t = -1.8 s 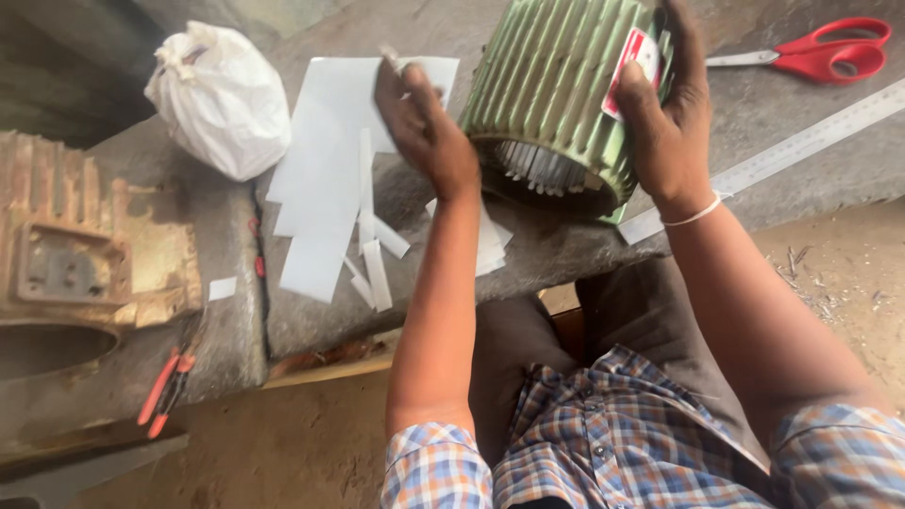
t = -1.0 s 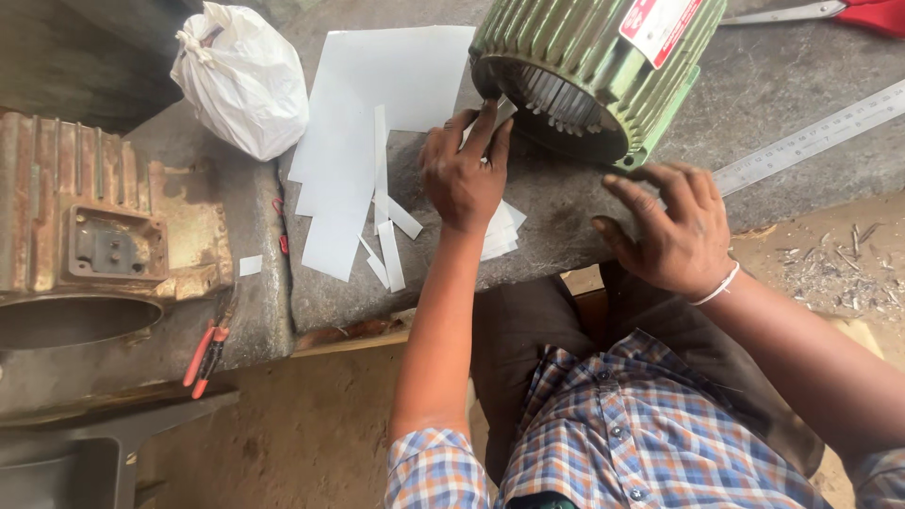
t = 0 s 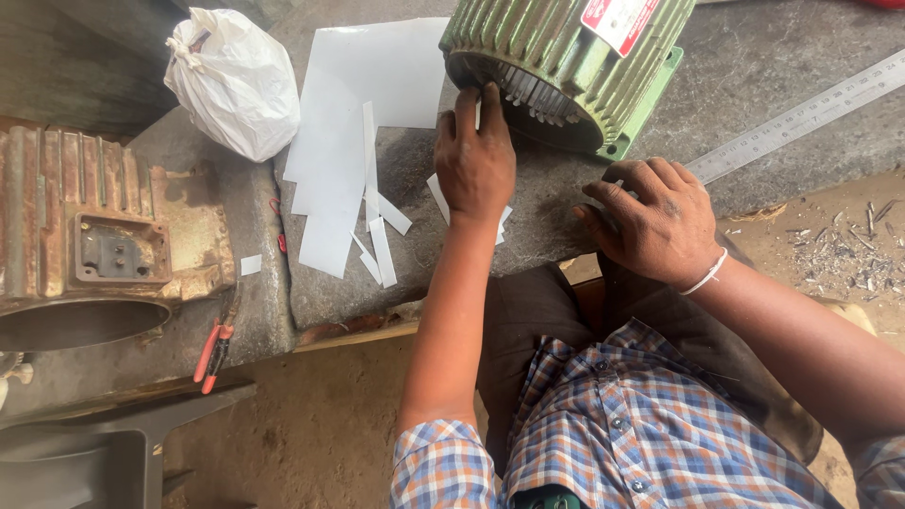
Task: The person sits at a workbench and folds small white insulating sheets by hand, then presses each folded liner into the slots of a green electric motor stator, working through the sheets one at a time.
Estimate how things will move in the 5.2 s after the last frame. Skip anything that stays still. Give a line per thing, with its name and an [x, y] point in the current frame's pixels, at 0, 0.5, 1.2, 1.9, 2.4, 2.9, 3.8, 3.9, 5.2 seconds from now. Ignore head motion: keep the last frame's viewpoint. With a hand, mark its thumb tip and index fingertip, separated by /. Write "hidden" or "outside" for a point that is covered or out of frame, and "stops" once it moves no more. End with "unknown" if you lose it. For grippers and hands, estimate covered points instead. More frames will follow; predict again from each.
small white insulating sheet: hidden hidden hidden hidden hidden hidden [432, 219] [436, 245] [570, 331]
left hand: [500, 114]/[488, 86] [507, 107]/[496, 90] [499, 126]/[489, 110] [500, 115]/[493, 102] unknown
right hand: [580, 215]/[592, 192] [585, 213]/[598, 201] [589, 215]/[600, 200] [586, 208]/[602, 198] [589, 200]/[611, 195] [596, 197]/[611, 190] [580, 191]/[597, 180] [579, 188]/[595, 175] [580, 313]/[570, 290]

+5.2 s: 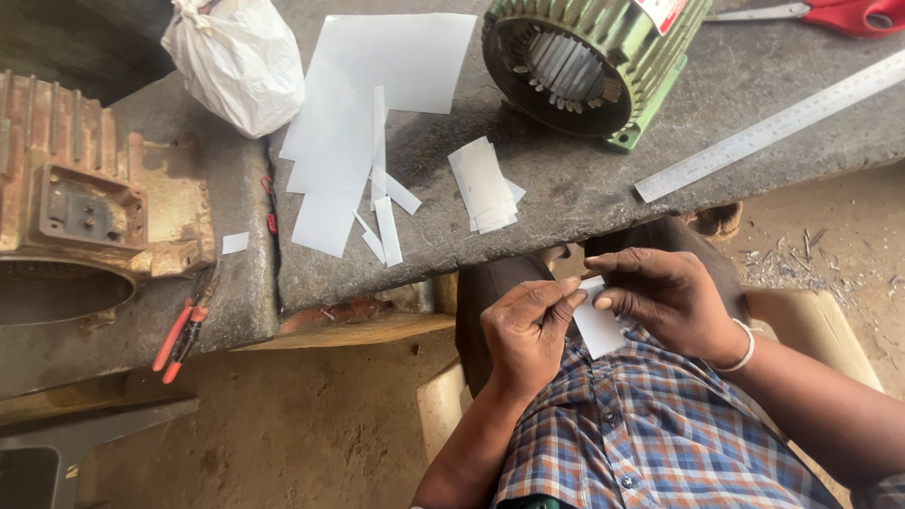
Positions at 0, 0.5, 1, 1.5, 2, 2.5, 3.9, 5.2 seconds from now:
small white insulating sheet: [597, 317] [595, 326] [595, 312] [586, 315] [583, 311] [595, 311] [594, 313] [585, 299]
left hand: [582, 295]/[574, 280] [585, 295]/[580, 285] [588, 293]/[580, 284] [575, 296]/[580, 294] [575, 286]/[580, 286] [591, 304]/[592, 307] [581, 287]/[575, 276] [578, 292]/[574, 286]
right hand: [605, 301]/[595, 279] [602, 297]/[592, 286] [600, 291]/[599, 284] [602, 288]/[588, 294] [599, 283]/[587, 292] [605, 292]/[594, 295] [600, 290]/[588, 271] [598, 290]/[592, 288]

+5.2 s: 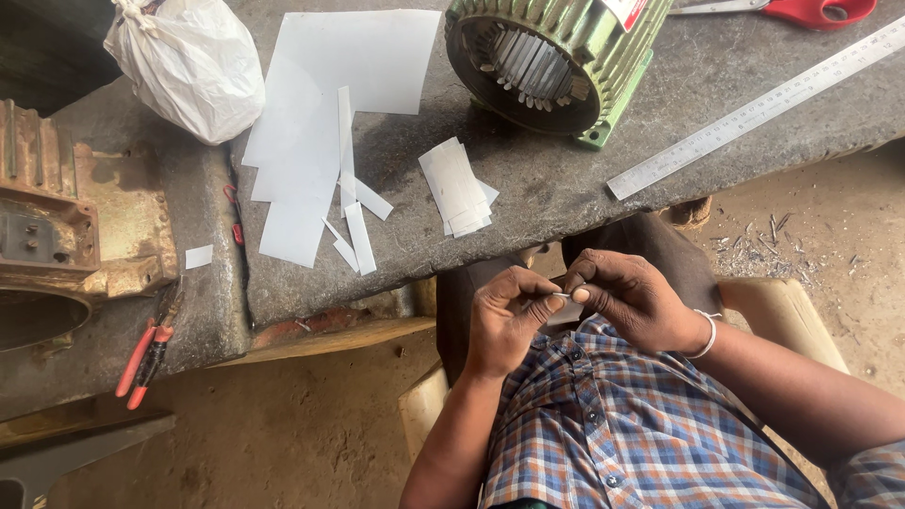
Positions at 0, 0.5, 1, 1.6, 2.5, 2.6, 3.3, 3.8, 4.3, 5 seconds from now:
long steel ruler: [771, 105] [771, 105] [771, 105] [771, 105] [811, 79] [807, 85] [769, 90] [779, 82] [770, 80] [814, 69]
small white insulating sheet: [566, 308] [565, 317] [565, 315] [568, 313] [534, 214] [527, 215] [539, 213] [543, 214] [544, 216] [570, 212]
left hand: [558, 301]/[554, 295] [552, 291]/[555, 286] [552, 286]/[553, 285] [554, 292]/[556, 289] [559, 236]/[557, 223] [573, 244]/[562, 225] [569, 248]/[584, 210] [571, 249]/[585, 213] [572, 245]/[578, 216] [593, 252]/[604, 230]
right hand: [578, 299]/[572, 297] [580, 288]/[566, 295] [580, 284]/[570, 292] [582, 293]/[572, 298] [625, 195]/[624, 161] [626, 192]/[621, 169] [593, 214]/[569, 191] [583, 192]/[567, 170] [587, 202]/[562, 179] [620, 177]/[605, 163]

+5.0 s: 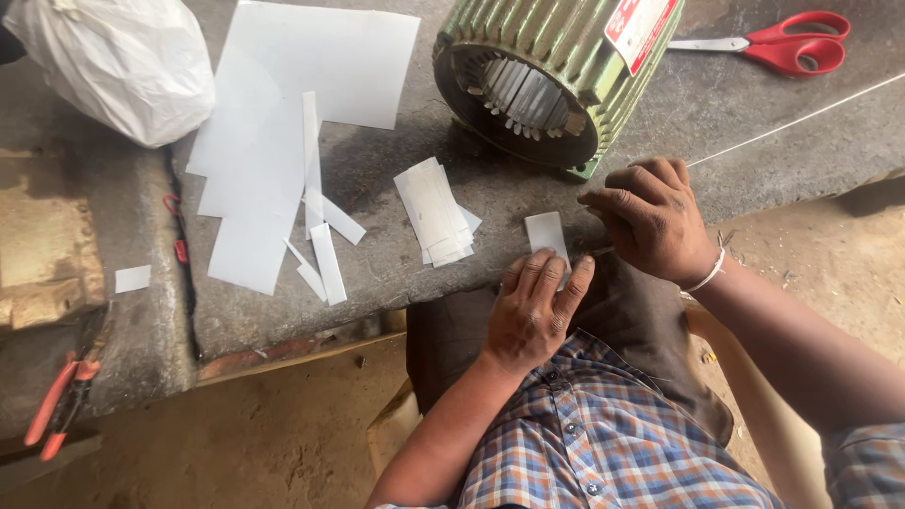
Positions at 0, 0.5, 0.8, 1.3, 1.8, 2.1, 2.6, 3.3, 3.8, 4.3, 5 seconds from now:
long steel ruler: [792, 123] [786, 129] [772, 131] [752, 129] [753, 132] [757, 137] [734, 158] stops
small white insulating sheet: [547, 240] [516, 242] [511, 238] [514, 246] [514, 241] [509, 237] [499, 292] [558, 319] [546, 323] [550, 303] [444, 122]
left hand: [569, 281]/[581, 261] [564, 288]/[553, 250] [566, 286]/[554, 241] [536, 283]/[559, 246] [536, 272]/[533, 241] [532, 273]/[529, 240] [535, 315]/[536, 291] [554, 325]/[549, 322] [546, 330]/[535, 320] [559, 320]/[547, 286] [462, 126]/[447, 105]
right hand: [600, 210]/[586, 198] [598, 209]/[584, 199] [573, 239]/[553, 217] [557, 228]/[536, 207] [557, 230]/[535, 206] [572, 258]/[550, 231] [557, 307]/[538, 300] [566, 317]/[563, 304] [557, 330]/[547, 313] [570, 294]/[565, 288] [567, 213]/[582, 172]

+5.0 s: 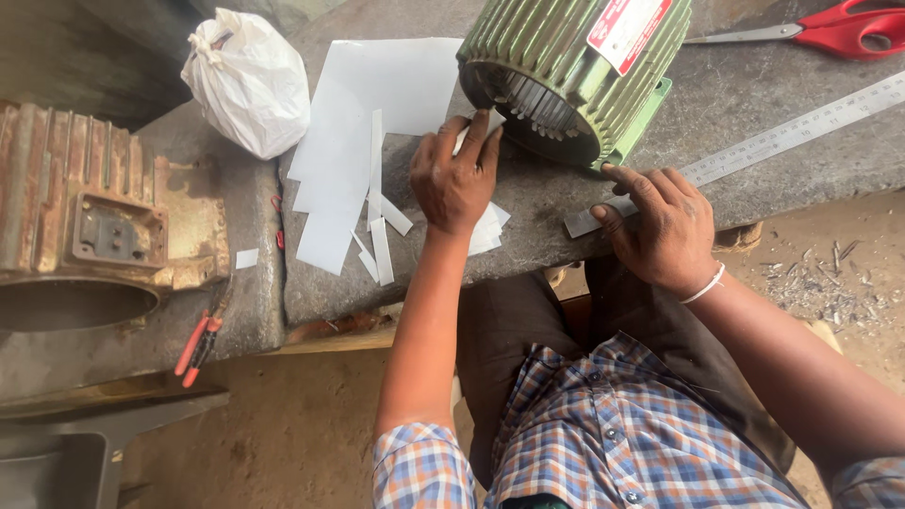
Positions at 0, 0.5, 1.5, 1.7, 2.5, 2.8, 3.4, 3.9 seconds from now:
small white insulating sheet: [482, 129] [481, 107] [486, 105] [485, 112] [491, 102] [491, 104] [490, 96] hidden
left hand: [499, 131]/[484, 114] [487, 113]/[488, 95] [491, 129]/[492, 98] [489, 138]/[482, 119] [494, 127]/[490, 109] [490, 134]/[491, 114] [492, 111]/[487, 101] [492, 107]/[487, 100]
right hand: [595, 209]/[608, 169] [584, 213]/[597, 176] [580, 217]/[592, 195] stops

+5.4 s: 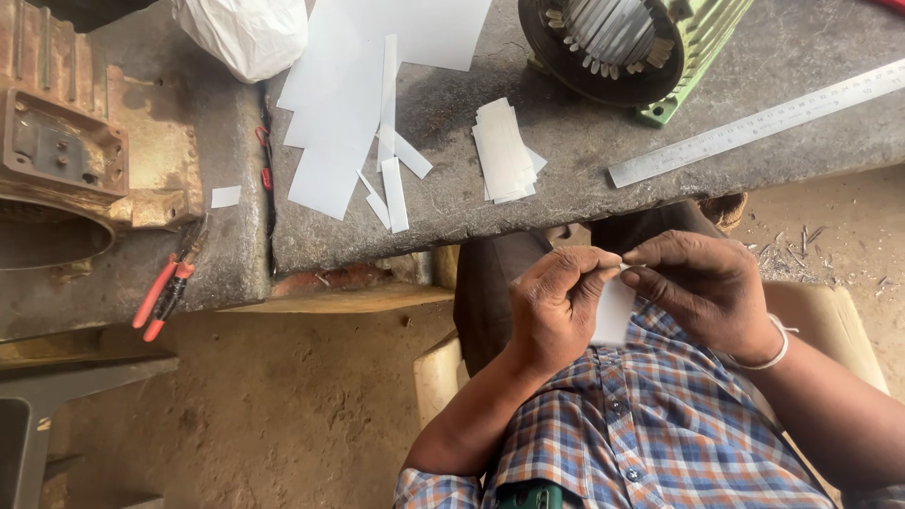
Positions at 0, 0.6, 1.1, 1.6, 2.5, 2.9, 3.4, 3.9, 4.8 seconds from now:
small white insulating sheet: [612, 307] [624, 309] [617, 308] [616, 305] [598, 294] [594, 295] [592, 298] [537, 283] [578, 308]
left hand: [617, 265]/[611, 254] [614, 276]/[610, 262] [609, 275]/[604, 264] [611, 274]/[603, 262] [591, 265]/[595, 262] [594, 270]/[597, 272] [583, 272]/[586, 275] [525, 258]/[526, 248] [535, 276]/[536, 265]
right hand: [635, 281]/[634, 263] [632, 283]/[628, 263] [629, 279]/[619, 264] [625, 269]/[621, 266] [622, 261]/[604, 265] [616, 269]/[602, 270] [611, 276]/[600, 274] [586, 314]/[571, 277] [612, 291]/[603, 275]

